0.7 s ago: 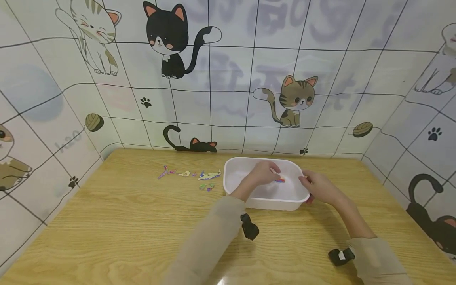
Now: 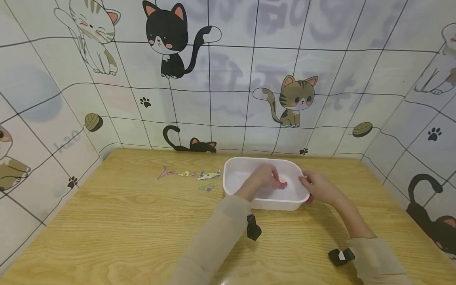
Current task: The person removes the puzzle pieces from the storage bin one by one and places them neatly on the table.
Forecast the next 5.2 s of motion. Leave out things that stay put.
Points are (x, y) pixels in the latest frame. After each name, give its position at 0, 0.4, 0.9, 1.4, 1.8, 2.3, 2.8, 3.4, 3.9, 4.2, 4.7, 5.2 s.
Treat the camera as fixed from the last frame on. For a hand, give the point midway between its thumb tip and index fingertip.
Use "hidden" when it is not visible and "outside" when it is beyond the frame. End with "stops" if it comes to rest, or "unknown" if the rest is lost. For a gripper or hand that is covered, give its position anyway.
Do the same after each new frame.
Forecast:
red and blue puzzle piece: (281, 184) (284, 184) (283, 184) (284, 180) (286, 179) (278, 175) (267, 170) (242, 170) (221, 173) (208, 177) (193, 184) (191, 186)
left hand: (281, 184) (280, 184) (282, 185) (282, 183) (286, 179) (277, 176) (265, 173) (240, 171) (219, 174) (206, 175) (191, 182) (189, 185)

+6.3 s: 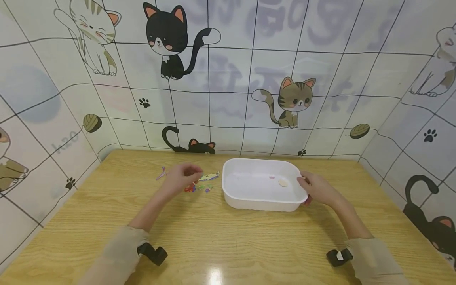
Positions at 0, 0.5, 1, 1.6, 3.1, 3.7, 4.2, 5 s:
left hand: (204, 175) (229, 170) (249, 172) (269, 174) (284, 186) (287, 187) (288, 188) (290, 180)

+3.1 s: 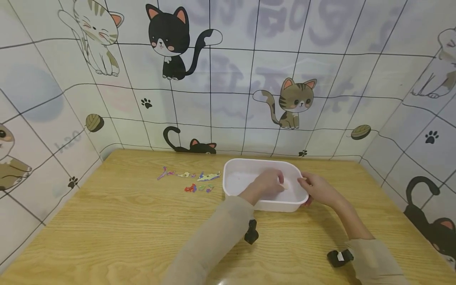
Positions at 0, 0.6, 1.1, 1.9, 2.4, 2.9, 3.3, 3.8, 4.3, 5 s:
pale yellow puzzle piece: (284, 185) (282, 184) (284, 187) (285, 181) (284, 183) (279, 179) (270, 177) (250, 173) (225, 172) (194, 177)
left hand: (285, 186) (288, 188) (288, 189) (290, 181) (288, 181) (281, 180) (270, 178) (251, 175) (226, 172) (194, 177)

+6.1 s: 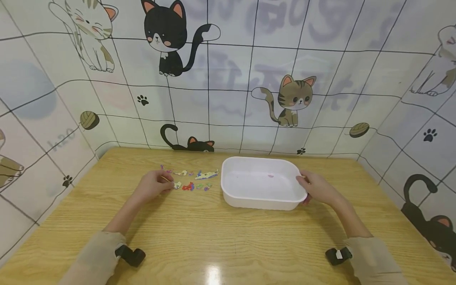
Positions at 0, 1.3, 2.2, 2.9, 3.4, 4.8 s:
left hand: (176, 184) (223, 170) (263, 172) (274, 175) (274, 176) (274, 183)

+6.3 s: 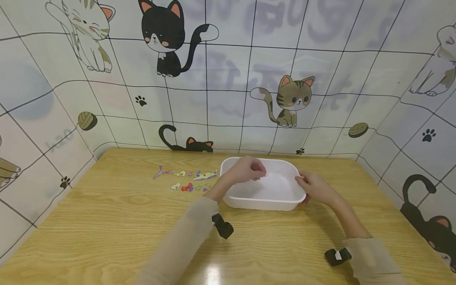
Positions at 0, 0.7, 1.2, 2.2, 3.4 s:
tiny pink puzzle piece: (264, 174) (247, 168) (221, 167) (170, 178) (163, 187)
left hand: (268, 175) (249, 169) (224, 167) (172, 179) (167, 185)

